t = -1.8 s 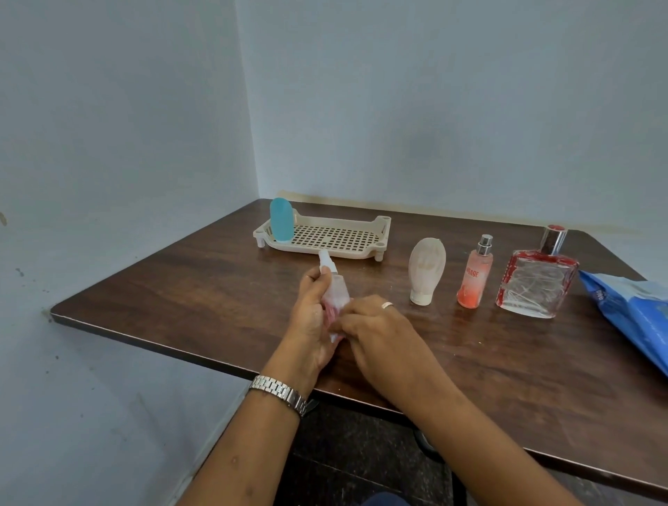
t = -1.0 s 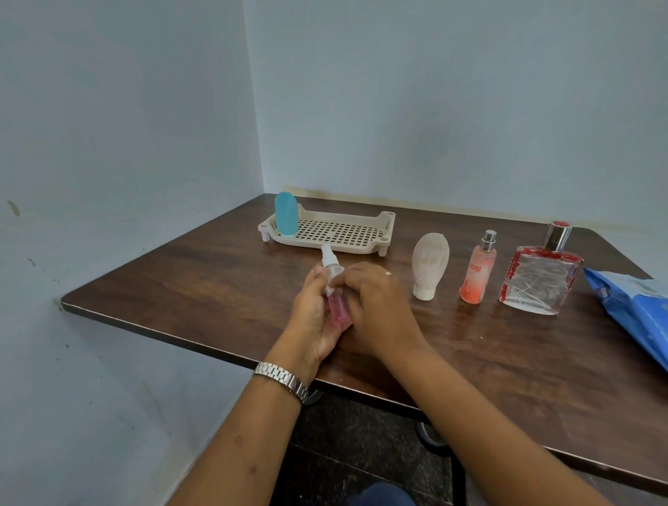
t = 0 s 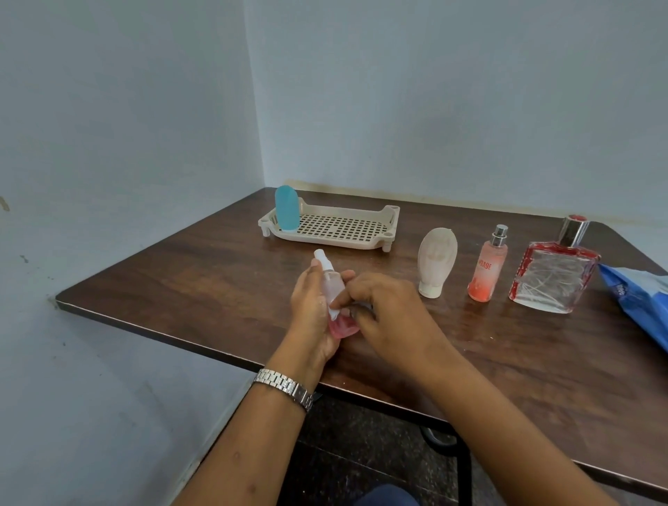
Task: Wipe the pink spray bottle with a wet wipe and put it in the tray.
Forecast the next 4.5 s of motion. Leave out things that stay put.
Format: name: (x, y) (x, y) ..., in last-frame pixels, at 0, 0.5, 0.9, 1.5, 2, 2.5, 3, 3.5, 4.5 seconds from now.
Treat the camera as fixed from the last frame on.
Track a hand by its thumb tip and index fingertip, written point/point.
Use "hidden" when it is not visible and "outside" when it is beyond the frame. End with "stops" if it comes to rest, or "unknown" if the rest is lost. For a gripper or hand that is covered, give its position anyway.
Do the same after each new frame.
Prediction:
white wet wipe: (334, 312) (331, 269) (340, 316) (342, 324) (327, 292) (333, 285) (335, 307) (339, 317) (340, 306)
left hand: (320, 257)/(338, 263) (328, 258)/(344, 264) (315, 258)/(340, 267) (321, 260)/(344, 269) (319, 261)/(342, 268) (337, 261)/(351, 267) (320, 255)/(348, 267) (307, 252)/(341, 266) (325, 257)/(339, 269)
right hand: (352, 306)/(328, 305) (346, 269)/(327, 263) (349, 312)/(332, 307) (358, 321)/(336, 317) (345, 287)/(323, 284) (348, 280)/(329, 277) (347, 311)/(326, 305) (353, 307)/(333, 308) (344, 295)/(326, 291)

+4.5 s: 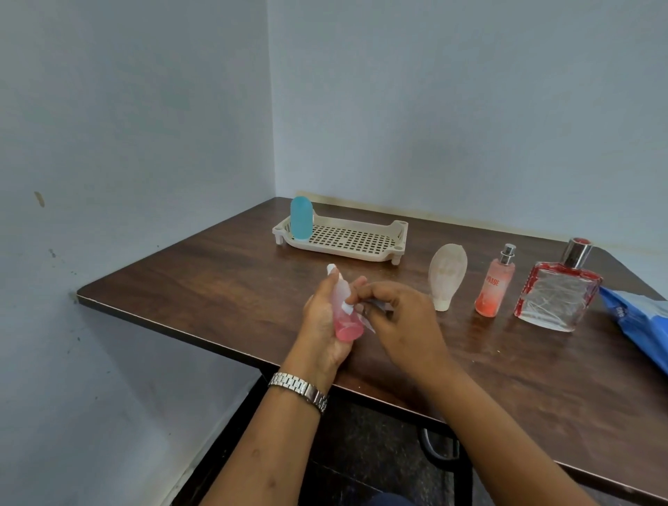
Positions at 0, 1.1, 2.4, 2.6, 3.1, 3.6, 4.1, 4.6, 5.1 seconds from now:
pink spray bottle: (342, 307) (341, 307) (341, 306) (345, 303) (343, 302) (338, 301) (345, 302) (333, 302) (326, 298)
white wet wipe: (357, 314) (345, 287) (365, 323) (361, 287) (365, 316) (357, 313) (360, 281) (354, 330) (347, 322)
left hand: (342, 266)/(353, 279) (334, 260)/(349, 272) (335, 260)/(363, 274) (341, 260)/(358, 269) (327, 271)/(367, 281) (314, 265)/(346, 276) (343, 261)/(358, 272) (310, 266)/(336, 277) (311, 274)/(329, 281)
right hand: (361, 304)/(346, 299) (346, 283)/(336, 280) (356, 311)/(346, 307) (355, 277)/(346, 269) (357, 302)/(348, 295) (352, 306)/(343, 298) (354, 279)/(343, 271) (350, 325)/(344, 316) (345, 311)/(342, 304)

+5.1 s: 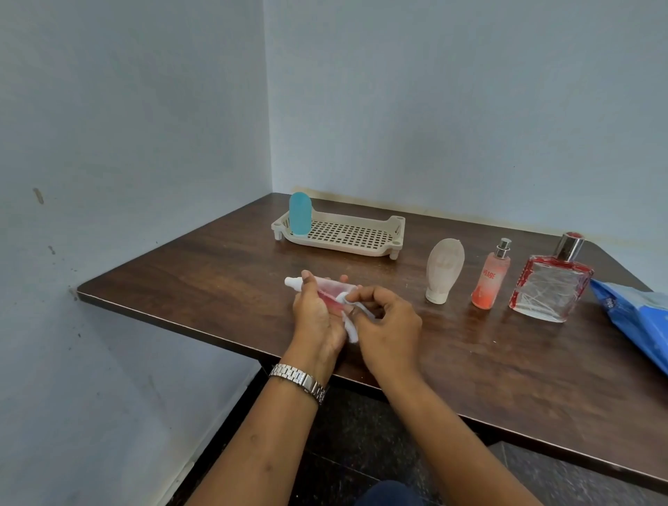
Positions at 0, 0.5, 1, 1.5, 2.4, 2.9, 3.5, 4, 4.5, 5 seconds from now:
pink spray bottle: (327, 292) (329, 288) (363, 293) (368, 296) (392, 287) (387, 287) (383, 290) (389, 286) (393, 289) (382, 280)
white wet wipe: (350, 315) (359, 315) (382, 288) (364, 261) (402, 257) (388, 260) (403, 262) (409, 258) (402, 259) (420, 241)
left hand: (313, 268)/(330, 275) (318, 258)/(329, 263) (337, 251)/(364, 252) (339, 254)/(346, 247) (403, 305)/(370, 242) (417, 311)/(388, 273) (400, 309)/(377, 287) (396, 315)/(375, 291) (402, 305)/(391, 287) (413, 291)/(392, 280)
right hand: (347, 304)/(344, 297) (352, 298)/(355, 293) (376, 256)/(365, 250) (349, 255)/(342, 267) (394, 254)/(387, 247) (376, 268)/(370, 255) (394, 272)/(393, 252) (402, 264)/(408, 243) (404, 250)/(398, 248) (430, 230)/(416, 235)

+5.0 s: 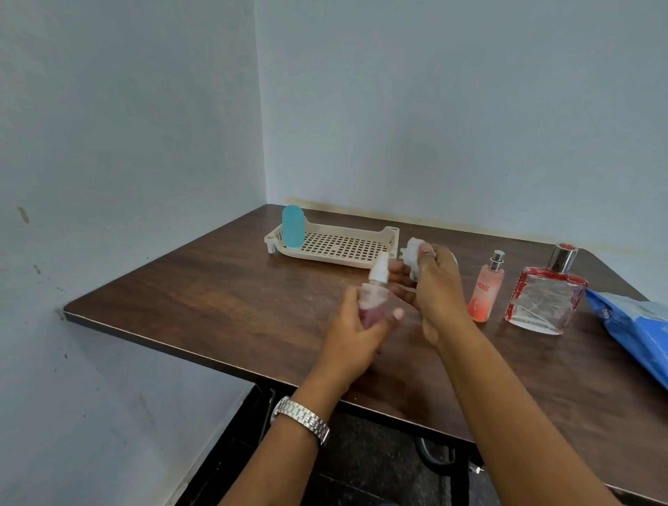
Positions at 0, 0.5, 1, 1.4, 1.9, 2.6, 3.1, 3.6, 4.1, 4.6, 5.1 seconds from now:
pink spray bottle: (375, 296) (359, 301) (334, 300) (339, 301) (324, 304) (314, 303) (310, 302) (308, 297) (312, 293) (320, 292) (330, 314)
white wet wipe: (412, 256) (360, 280) (339, 290) (338, 289) (337, 342) (338, 311) (334, 313) (345, 308) (366, 299) (326, 279) (349, 310)
left hand: (406, 308)/(385, 295) (348, 277)/(369, 272) (316, 273)/(335, 274) (327, 277)/(344, 277) (305, 275)/(328, 288) (314, 294)/(330, 295) (310, 293)/(335, 298) (315, 293)/(309, 289) (327, 290)/(303, 276) (329, 280)/(330, 268) (317, 287)/(326, 277)
right hand: (422, 244)/(408, 249) (359, 280)/(351, 270) (349, 313)/(332, 293) (347, 292)/(336, 276) (346, 337)/(328, 330) (344, 315)/(329, 313) (334, 318)/(326, 309) (324, 316)/(334, 281) (355, 296)/(352, 282) (331, 281)/(316, 282) (350, 306)/(350, 335)

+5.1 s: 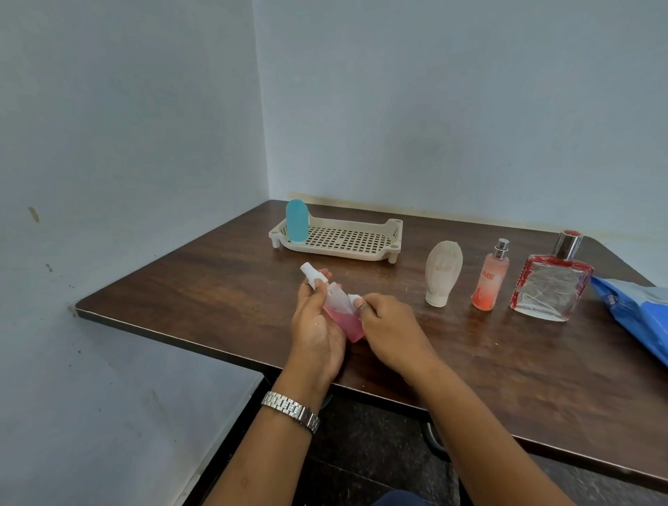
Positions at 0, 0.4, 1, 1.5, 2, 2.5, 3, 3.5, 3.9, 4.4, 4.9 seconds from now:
pink spray bottle: (336, 305) (352, 307) (361, 310) (350, 312) (351, 312) (347, 313) (350, 311) (350, 317) (345, 307) (347, 315) (330, 304)
white wet wipe: (355, 300) (367, 300) (377, 287) (366, 302) (354, 316) (355, 309) (355, 301) (355, 294) (362, 326) (370, 309) (358, 332)
left hand: (323, 279)/(332, 268) (341, 280)/(356, 269) (350, 281)/(364, 264) (336, 285)/(347, 279) (340, 282)/(346, 278) (344, 283)/(349, 276) (337, 283)/(343, 276) (339, 274)/(341, 271) (336, 284)/(342, 271) (341, 291)/(337, 283) (309, 275)/(331, 278)
right hand: (356, 297)/(356, 324) (360, 294)/(354, 283) (363, 282)/(357, 269) (375, 342)/(348, 316) (364, 331)/(346, 317) (341, 312)/(333, 309) (377, 350)/(359, 353) (360, 299)/(348, 284) (366, 369)/(353, 364) (382, 311)/(370, 306) (360, 322)/(351, 317)

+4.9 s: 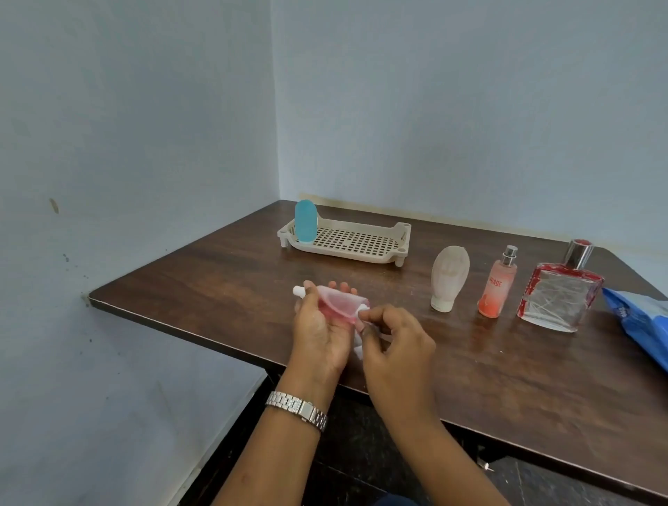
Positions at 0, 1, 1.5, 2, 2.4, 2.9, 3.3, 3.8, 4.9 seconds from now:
pink spray bottle: (335, 304) (328, 274) (336, 277) (343, 279) (349, 282) (352, 291) (353, 272) (324, 224) (334, 220)
white wet wipe: (361, 332) (394, 269) (376, 252) (327, 252) (369, 254) (367, 278) (376, 241) (376, 271) (376, 281)
left hand: (315, 274)/(337, 278) (319, 257)/(334, 253) (321, 249)/(352, 247) (330, 248)/(357, 258) (360, 271)/(355, 265) (378, 297)/(348, 276) (379, 276)/(363, 278) (331, 228)/(323, 211) (335, 227)/(319, 208)
right hand: (363, 323)/(355, 317) (404, 259)/(397, 248) (381, 239)/(375, 230) (340, 252)/(328, 257) (352, 250)/(353, 258) (362, 245)/(362, 270) (370, 215)/(372, 225) (369, 258)/(371, 266) (359, 269)/(366, 275)

